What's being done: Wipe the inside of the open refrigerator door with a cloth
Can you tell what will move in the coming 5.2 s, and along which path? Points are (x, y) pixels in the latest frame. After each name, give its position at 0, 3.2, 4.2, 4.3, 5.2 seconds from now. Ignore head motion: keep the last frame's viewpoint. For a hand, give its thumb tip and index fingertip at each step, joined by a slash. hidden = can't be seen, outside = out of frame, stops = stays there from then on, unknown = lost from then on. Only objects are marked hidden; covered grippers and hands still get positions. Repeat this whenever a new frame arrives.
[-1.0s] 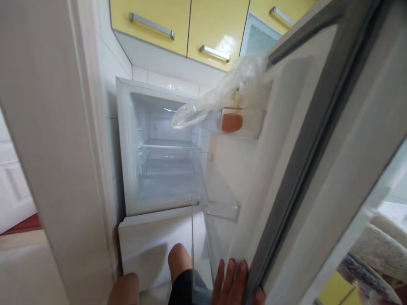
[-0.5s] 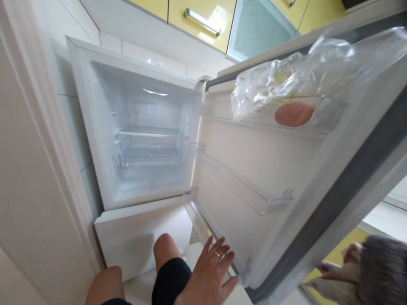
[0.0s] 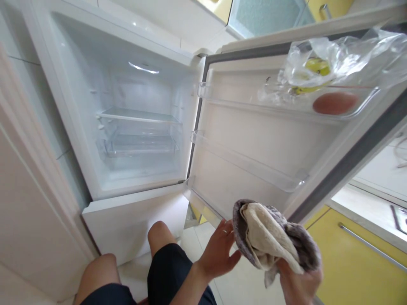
white refrigerator door with clear shelves: (261, 144) (255, 135) stops
gray and cream cloth: (273, 239) (274, 280) (204, 172) (209, 179) (243, 220)
left hand: (242, 254)/(246, 231) (254, 258)/(269, 263) (207, 188)/(208, 178) (211, 193)/(213, 184) (251, 232)/(250, 229)
right hand: (273, 245)/(292, 232) (319, 196)/(311, 192) stops

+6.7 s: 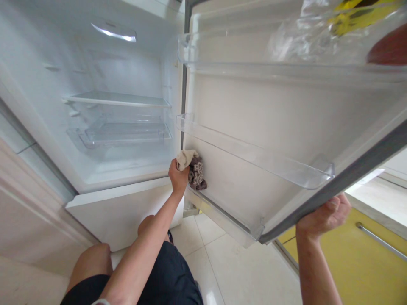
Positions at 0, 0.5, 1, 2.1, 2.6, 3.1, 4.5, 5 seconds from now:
white refrigerator door with clear shelves: (254, 123) (255, 121) (256, 119) (253, 118) (249, 118) (251, 120) hidden (259, 130)
gray and cream cloth: (192, 168) (205, 155) (265, 195) (224, 195) (292, 237) (269, 246) (183, 170) (192, 178)
left hand: (185, 166)/(183, 161) (201, 151)/(195, 143) (262, 198)/(267, 190) (217, 193)/(227, 188) (286, 245)/(296, 229) (265, 259)/(277, 246) (180, 176)/(171, 166) (186, 181)/(180, 168)

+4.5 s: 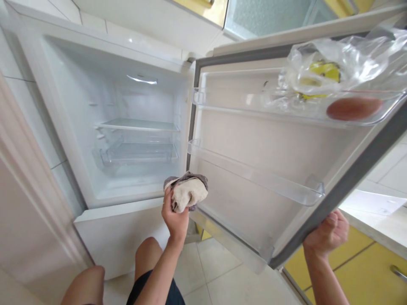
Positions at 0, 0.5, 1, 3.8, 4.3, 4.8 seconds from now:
white refrigerator door with clear shelves: hidden (259, 154) (254, 156) (263, 159) (256, 161) (249, 162)
gray and cream cloth: (187, 191) (194, 199) (174, 204) hidden (251, 225) (370, 266)
left hand: (184, 197)/(176, 186) (189, 202)/(184, 189) (167, 209)/(159, 194) (208, 223)/(217, 218) unknown

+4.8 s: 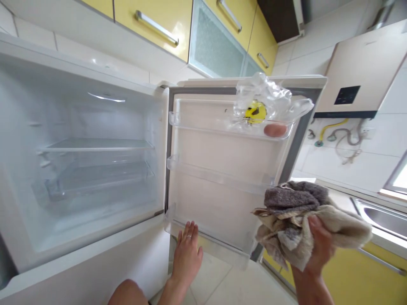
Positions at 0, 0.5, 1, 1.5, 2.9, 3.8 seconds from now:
white refrigerator door with clear shelves: (223, 169) (224, 168) (233, 163) (233, 167) (230, 168) (228, 167)
gray and cream cloth: (302, 222) (257, 211) (167, 173) (163, 174) (185, 169) (261, 187)
left hand: (194, 247)/(197, 225) (194, 249)/(197, 226) (196, 253)/(198, 226) (197, 255)/(197, 226) (200, 256)/(205, 232) (192, 256)/(203, 231)
right hand: (307, 215)/(307, 216) (242, 213)/(266, 200) (161, 179)/(157, 165) (145, 165)/(147, 162) (172, 161)/(167, 156) (240, 172)/(239, 168)

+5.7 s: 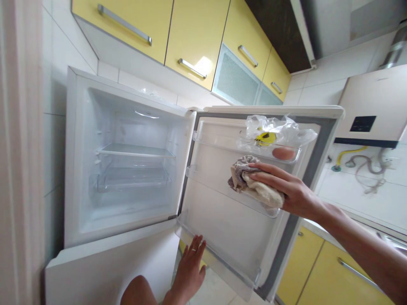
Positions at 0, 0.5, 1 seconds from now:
gray and cream cloth: (253, 182) (271, 203) (305, 243)
left hand: (197, 270)/(205, 242) (195, 274)/(202, 243) (199, 279)/(206, 246)

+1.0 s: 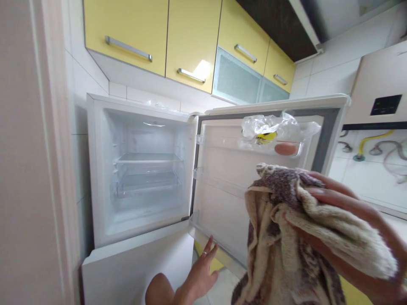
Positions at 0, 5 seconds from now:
gray and cream cloth: (299, 233) (224, 141)
left hand: (213, 276)/(217, 245) (227, 121)/(224, 117)

